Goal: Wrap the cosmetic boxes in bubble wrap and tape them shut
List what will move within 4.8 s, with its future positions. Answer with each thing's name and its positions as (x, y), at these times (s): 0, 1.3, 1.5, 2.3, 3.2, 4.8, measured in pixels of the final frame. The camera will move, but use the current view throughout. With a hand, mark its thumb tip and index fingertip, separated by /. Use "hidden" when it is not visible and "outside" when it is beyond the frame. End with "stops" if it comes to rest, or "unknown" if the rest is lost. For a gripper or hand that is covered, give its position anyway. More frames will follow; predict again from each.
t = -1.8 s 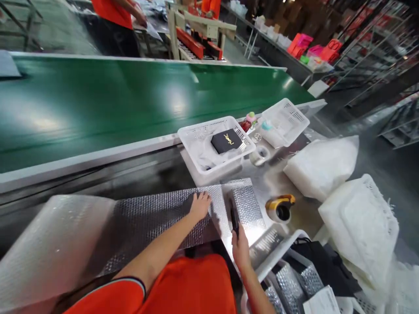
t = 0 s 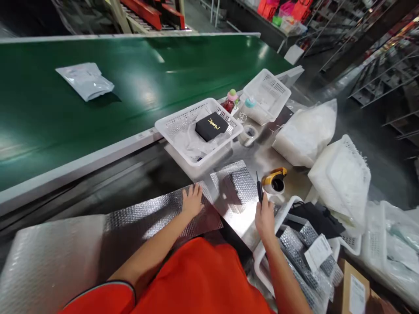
bubble-wrapped dark box: (236, 187) (243, 179) (235, 176) (232, 183) (221, 187) (242, 186)
black utility knife: (259, 189) (257, 171) stops
yellow tape dispenser: (274, 181) (274, 181) (274, 181) (284, 176) (227, 194) (270, 198)
left hand: (199, 205)/(201, 191) (224, 179)/(222, 176) (219, 180)/(222, 175) (216, 191)/(220, 187) (211, 189)/(219, 174) (232, 177)/(226, 173)
right hand: (258, 203)/(261, 193) (226, 193)/(232, 186) (240, 192)/(244, 189) (285, 182)/(281, 185) (230, 195)/(228, 200) (260, 201)/(265, 199)

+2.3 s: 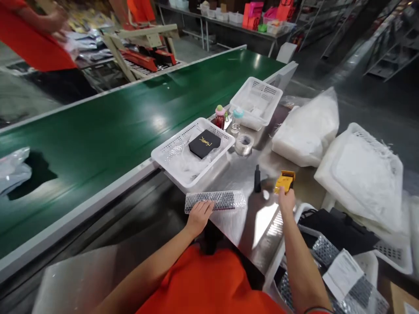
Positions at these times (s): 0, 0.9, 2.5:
bubble-wrapped dark box: (215, 201) (203, 208) (214, 208)
yellow tape dispenser: (284, 182) (216, 212) (273, 209)
left hand: (210, 210)/(214, 204) (204, 208)/(211, 192) (218, 195)/(215, 190)
right hand: (284, 189)/(282, 193) (214, 215)/(217, 220) (261, 214)/(267, 211)

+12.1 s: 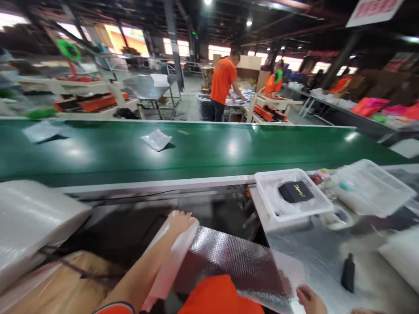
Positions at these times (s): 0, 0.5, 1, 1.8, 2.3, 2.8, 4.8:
black utility knife: (348, 273) (348, 273) (348, 273) (347, 271) (346, 270) (390, 288) hidden
roll of bubble wrap: (169, 257) (181, 234) (196, 235) (232, 229) stops
left hand: (193, 218)/(191, 214) (190, 219)/(188, 210) (190, 217)/(189, 209) (276, 283)/(280, 263) unknown

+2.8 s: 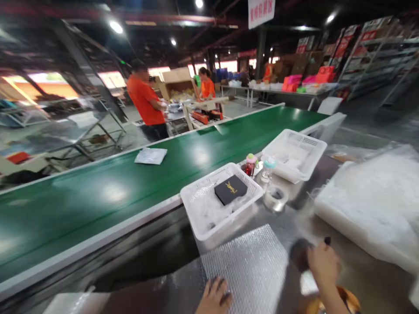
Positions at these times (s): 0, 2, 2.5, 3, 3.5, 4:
black box with gold logo: (230, 189) (228, 183) (257, 165) (258, 291) (244, 287) (246, 288)
black utility knife: (327, 245) hidden (325, 261) stops
right hand: (311, 247)/(315, 247) (228, 181)/(231, 185) (265, 174)/(260, 173) (266, 279)/(265, 269) (249, 275)/(250, 269) (256, 271)/(259, 269)

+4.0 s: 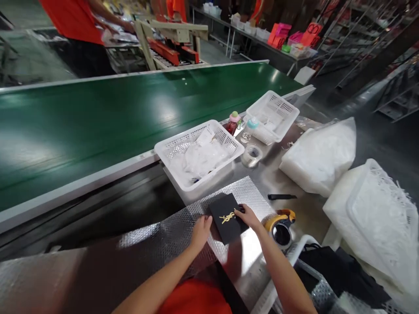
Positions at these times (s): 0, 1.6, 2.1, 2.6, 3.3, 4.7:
black box with gold logo: (228, 218) (223, 220) (224, 220) (225, 219) (224, 217) (243, 205)
left hand: (210, 218)/(212, 221) (224, 217)/(219, 219) unknown
right hand: (236, 207)/(238, 206) (229, 218)/(227, 222) (246, 205)/(247, 210) (266, 195)/(267, 199) (216, 227)/(215, 227) (248, 209)/(248, 193)

